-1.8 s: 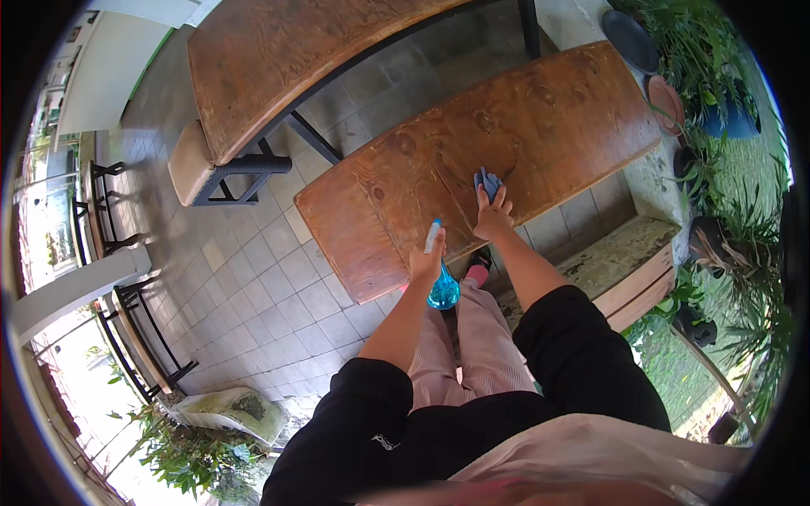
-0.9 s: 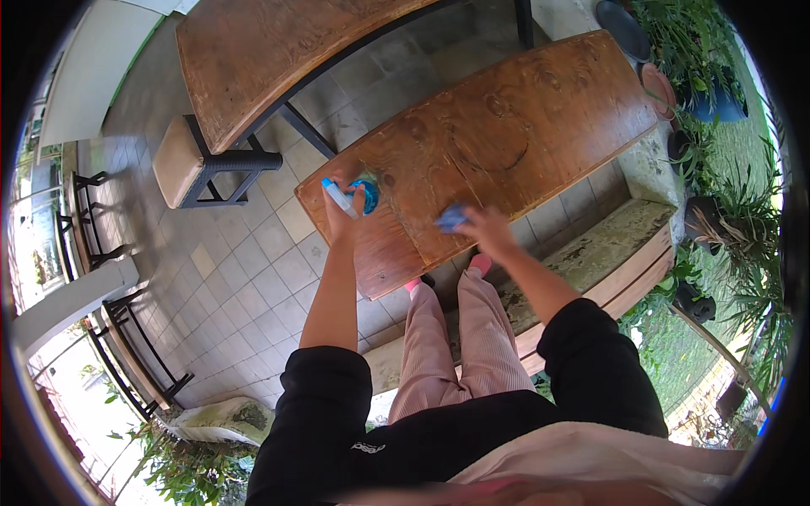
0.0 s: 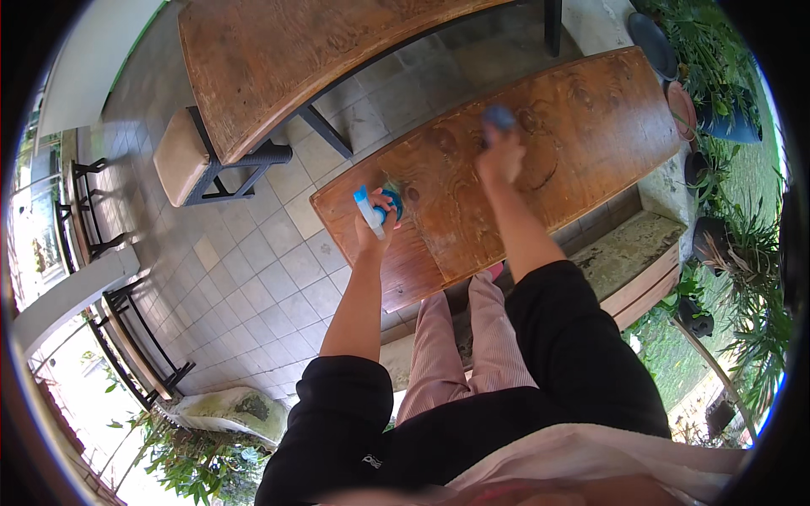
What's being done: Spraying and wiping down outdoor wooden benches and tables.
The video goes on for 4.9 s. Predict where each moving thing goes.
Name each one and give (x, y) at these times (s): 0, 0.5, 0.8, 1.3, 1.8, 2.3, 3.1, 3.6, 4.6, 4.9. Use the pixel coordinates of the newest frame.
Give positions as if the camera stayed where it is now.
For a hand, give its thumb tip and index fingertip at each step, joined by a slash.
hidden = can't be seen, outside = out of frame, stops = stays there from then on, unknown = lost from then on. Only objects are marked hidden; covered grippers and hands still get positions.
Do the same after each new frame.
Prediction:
blue spray bottle: (382, 206) (383, 204) (385, 206) (404, 263) (418, 305) (424, 322) (336, 253) (336, 255) (358, 296) (361, 296)
blue cleaning cloth: (497, 120) (483, 112) (430, 196) (434, 287) (521, 282) (503, 269) (422, 280) (392, 130) (426, 294) (353, 176)
left hand: (397, 211)/(387, 209) (400, 208)/(389, 206) (400, 206)/(390, 204) (408, 251)/(384, 234) (409, 267)/(416, 269) (424, 280)/(431, 294) (328, 246)/(314, 236) (338, 250)/(320, 234) (364, 293)/(344, 282) (365, 294)/(347, 282)
right hand: (489, 150)/(486, 129) (485, 146)/(473, 123) (455, 223)/(433, 207) (468, 295)/(448, 286) (533, 303)/(519, 287) (518, 294)/(504, 275) (453, 284)/(431, 278) (416, 155)/(398, 138) (452, 288)/(434, 290) (377, 186)/(363, 183)

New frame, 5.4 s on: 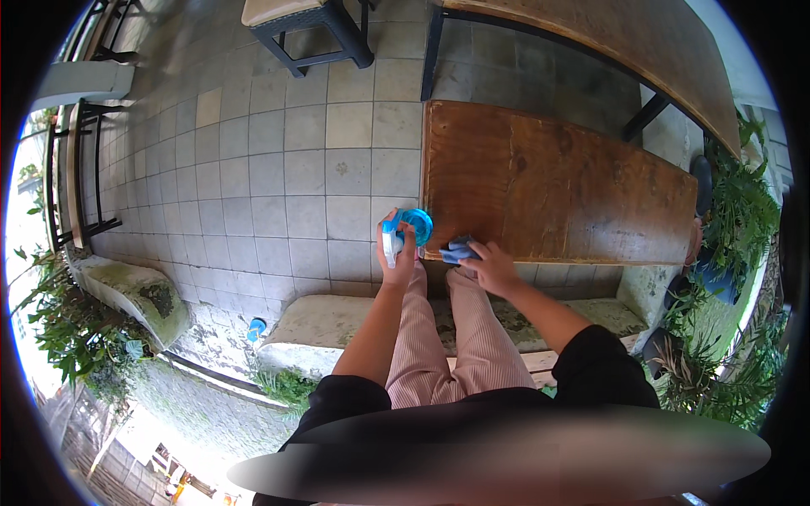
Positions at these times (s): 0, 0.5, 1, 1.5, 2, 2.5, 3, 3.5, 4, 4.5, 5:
blue spray bottle: (406, 230) (408, 232) (391, 282) (368, 301) (376, 214) (549, 297) (592, 366) (589, 346) (599, 344) (592, 357) (591, 345)
blue cleaning cloth: (458, 250) (435, 150) (525, 263) (583, 307) (519, 315) (471, 398) (476, 381) (547, 367) (545, 359) (545, 360) (597, 358)
left hand: (412, 230)/(397, 211) (411, 230)/(394, 213) (387, 259)/(379, 247) (364, 275)/(361, 257) (401, 187)/(405, 168) (571, 306)/(576, 296) (607, 373)/(601, 365) (605, 350)/(598, 346) (613, 349)/(605, 345) (591, 362)/(597, 355) (580, 354)/(597, 346)
right hand: (477, 265)/(464, 257) (453, 178)/(434, 162) (542, 280)/(528, 270) (587, 323)/(583, 308) (511, 338)/(518, 318) (457, 402)/(471, 394) (465, 387)/(477, 380) (534, 367)/(547, 367) (535, 357)/(548, 358) (536, 358)/(548, 359) (587, 360)/(596, 363)

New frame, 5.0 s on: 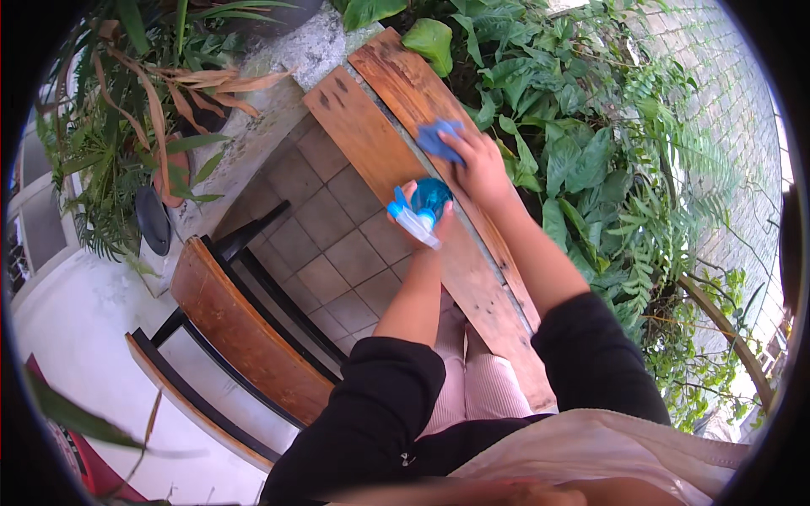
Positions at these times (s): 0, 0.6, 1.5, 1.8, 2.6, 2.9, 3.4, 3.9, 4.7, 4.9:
blue spray bottle: (425, 206) (434, 208) (427, 212) (430, 209) (438, 198) (465, 255) (466, 316) (483, 331) (414, 357) (412, 353)
blue cleaning cloth: (439, 139) (453, 164) (327, 128) (338, 125) (516, 286) (514, 280) (515, 281) (517, 327) (398, 197) (470, 297)
left hand: (458, 203)/(418, 186) (461, 209)/(423, 187) (451, 211)/(420, 190) (462, 212)/(420, 189) (449, 203)/(401, 176) (460, 250)/(425, 222) (455, 280)/(456, 274) (491, 287)/(495, 294) (408, 329)/(414, 325) (398, 326)/(408, 321)
right hand: (459, 159)/(448, 135) (476, 180)/(453, 167) (358, 126)/(343, 128) (364, 127)/(346, 129) (516, 309)/(510, 288) (514, 307)/(515, 281) (515, 311)/(516, 280) (520, 348)/(520, 325) (429, 213)/(408, 197) (484, 310)/(468, 299)

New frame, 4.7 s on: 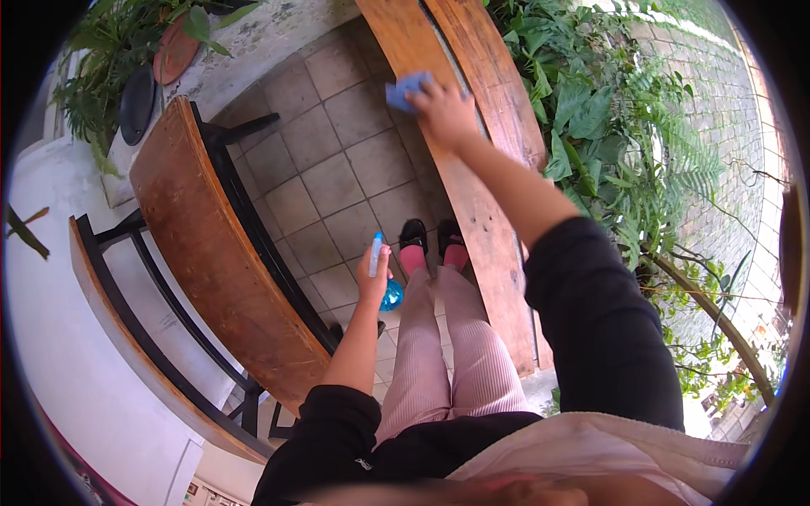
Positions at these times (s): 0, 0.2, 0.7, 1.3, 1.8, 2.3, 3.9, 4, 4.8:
blue spray bottle: (386, 285) (386, 277) (424, 254) (450, 196) (451, 143) (462, 144) (473, 301) (473, 305) (469, 326)
blue cleaning cloth: (408, 92) (460, 217) (444, 105) (491, 114) (533, 163) (463, 19) (532, 246) (532, 245) (508, 343)
left hand: (385, 247)/(390, 248) (375, 238)/(385, 241) (413, 215)/(422, 214) (462, 164)/(455, 157) (460, 141)/(457, 118) (469, 145)/(463, 122) (489, 273)/(478, 266) (487, 275)/(477, 270) (479, 297)/(474, 292)
right hand: (435, 115)/(417, 95) (473, 235)/(458, 218) (458, 139)/(447, 114) (502, 135)/(499, 117) (537, 183)/(537, 159) (477, 43)/(472, 25) (518, 289)/(534, 244) (518, 288)/(533, 243) (519, 358)/(509, 345)

